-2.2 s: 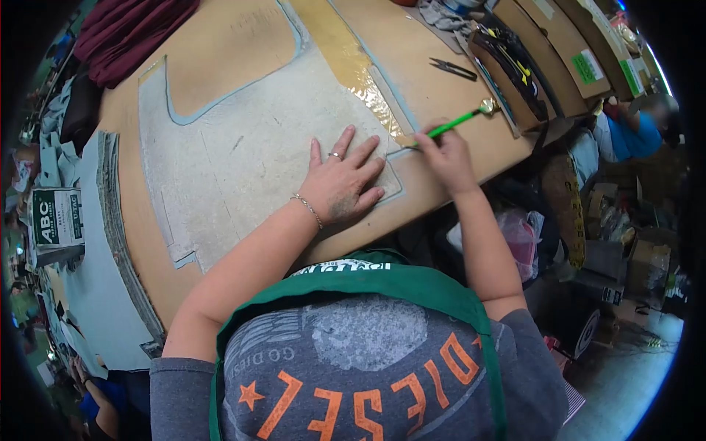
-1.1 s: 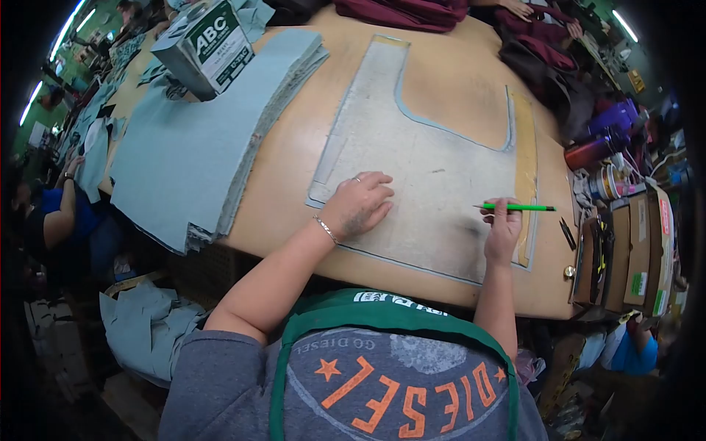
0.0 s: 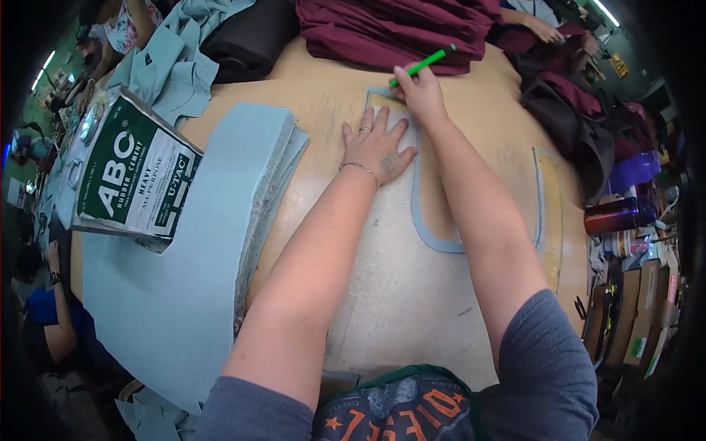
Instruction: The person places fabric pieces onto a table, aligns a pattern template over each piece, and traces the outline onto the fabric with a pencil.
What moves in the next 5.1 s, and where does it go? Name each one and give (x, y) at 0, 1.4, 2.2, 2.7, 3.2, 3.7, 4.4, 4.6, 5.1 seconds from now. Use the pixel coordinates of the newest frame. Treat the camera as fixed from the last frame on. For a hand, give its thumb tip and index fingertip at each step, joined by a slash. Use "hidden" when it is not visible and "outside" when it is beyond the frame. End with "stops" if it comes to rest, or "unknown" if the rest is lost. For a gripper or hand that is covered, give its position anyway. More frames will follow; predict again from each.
green pencil: (422, 65) (452, 90) (445, 232) (442, 115) (467, 237) (437, 166) (549, 246) (548, 247) (432, 197)
left hand: (412, 151)/(400, 121) (408, 135)/(401, 109) (404, 138)/(395, 116) (402, 188)/(402, 160) (409, 224)/(412, 211) (438, 307)/(428, 264) (435, 305)/(430, 266) (477, 319)/(483, 284) (491, 325)/(492, 290)
right hand: (397, 71)/(402, 75) (427, 92)/(432, 95) (412, 226)/(423, 221) (420, 134)/(423, 132) (439, 246)/(445, 244) (415, 189)/(420, 186) (531, 248)/(529, 247) (530, 248)/(529, 247) (425, 230)/(429, 219)

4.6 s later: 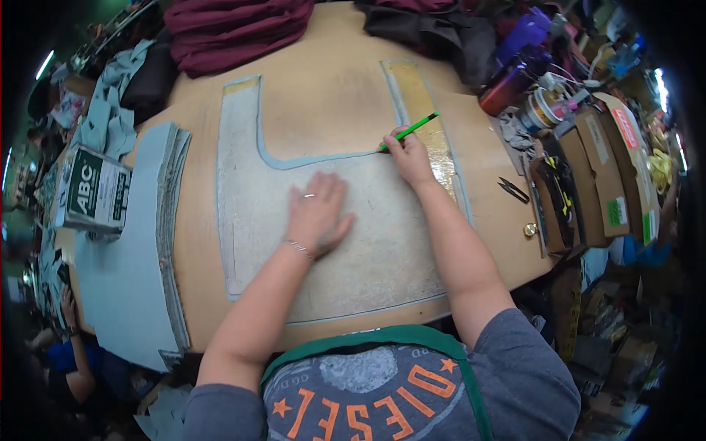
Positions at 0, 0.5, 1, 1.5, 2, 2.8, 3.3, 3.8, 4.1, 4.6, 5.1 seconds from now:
green pencil: (409, 130) (254, 130) (415, 113) (395, 52) (371, 68) (369, 122) (401, 58) (412, 39) (402, 42) (429, 41) (446, 60)
left hand: (343, 216)/(332, 181) (363, 219)/(349, 185) (363, 220)/(351, 185) (363, 220)/(353, 185) (363, 220)/(351, 185) (311, 207)/(288, 184) (311, 209)/(290, 184) (387, 136)/(378, 115) (407, 92)/(396, 72) (413, 98)/(398, 73) (418, 106)/(402, 76)
right hand: (385, 138)/(388, 139) (256, 154)/(263, 147) (393, 128)/(396, 128) (384, 66)/(386, 66) (350, 76)/(352, 82) (350, 141)/(355, 141) (390, 71)/(390, 71) (394, 42)/(397, 45) (392, 46)/(396, 47) (415, 48)/(422, 48) (426, 64)/(431, 65)

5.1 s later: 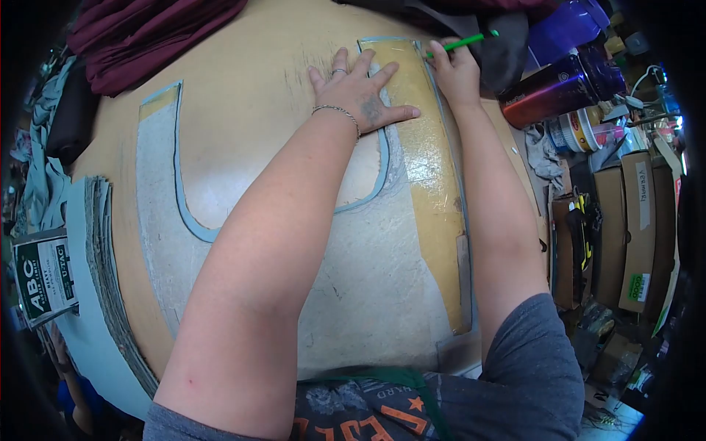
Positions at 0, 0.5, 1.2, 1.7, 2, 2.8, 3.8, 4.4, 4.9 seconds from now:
green pencil: (461, 43) (478, 40) (471, 63) (489, 124) (493, 131) (463, 58) (509, 283) (507, 343) (483, 337)
left hand: (415, 118)/(390, 65) (413, 117)/(390, 63) (429, 122)/(405, 75) (424, 120)/(405, 69) (453, 277)/(447, 226) unknown
right hand: (429, 46)/(436, 47) (444, 34)/(447, 39) (438, 60)/(446, 61) (452, 106)/(458, 107) (465, 145)/(469, 142) (442, 73)/(448, 75) (485, 299)/(489, 294) (483, 343)/(490, 338) (457, 341)/(458, 335)

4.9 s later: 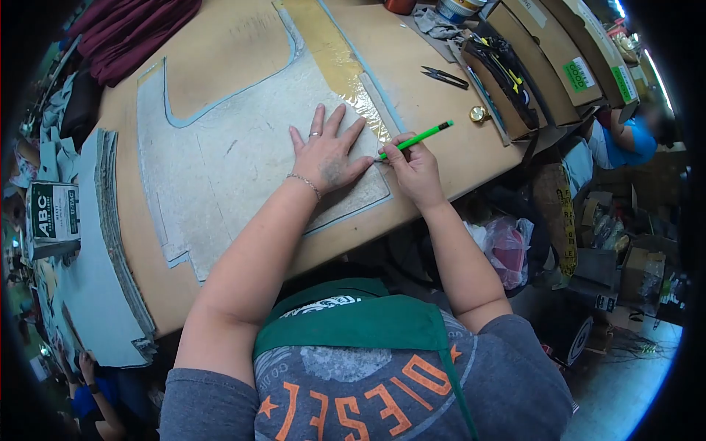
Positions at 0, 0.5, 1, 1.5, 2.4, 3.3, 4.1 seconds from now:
green pencil: (415, 140) (448, 128) (414, 145) (457, 144) (416, 92) (306, 134) (346, 109)
off-white U-shaped pattern template: (265, 152) (265, 152) (265, 152) (265, 152) (251, 156) (246, 169) (205, 196)
light blue U-shaped fabric piece: (183, 122) (183, 122) (183, 122) (183, 122) (183, 122) (148, 160) (139, 437)
right hand: (387, 148)/(390, 146) (415, 134)/(417, 134) (383, 150)/(389, 150) (428, 158)/(427, 154) (397, 121)/(397, 103) (314, 151)/(322, 138) (341, 125)/(365, 122)

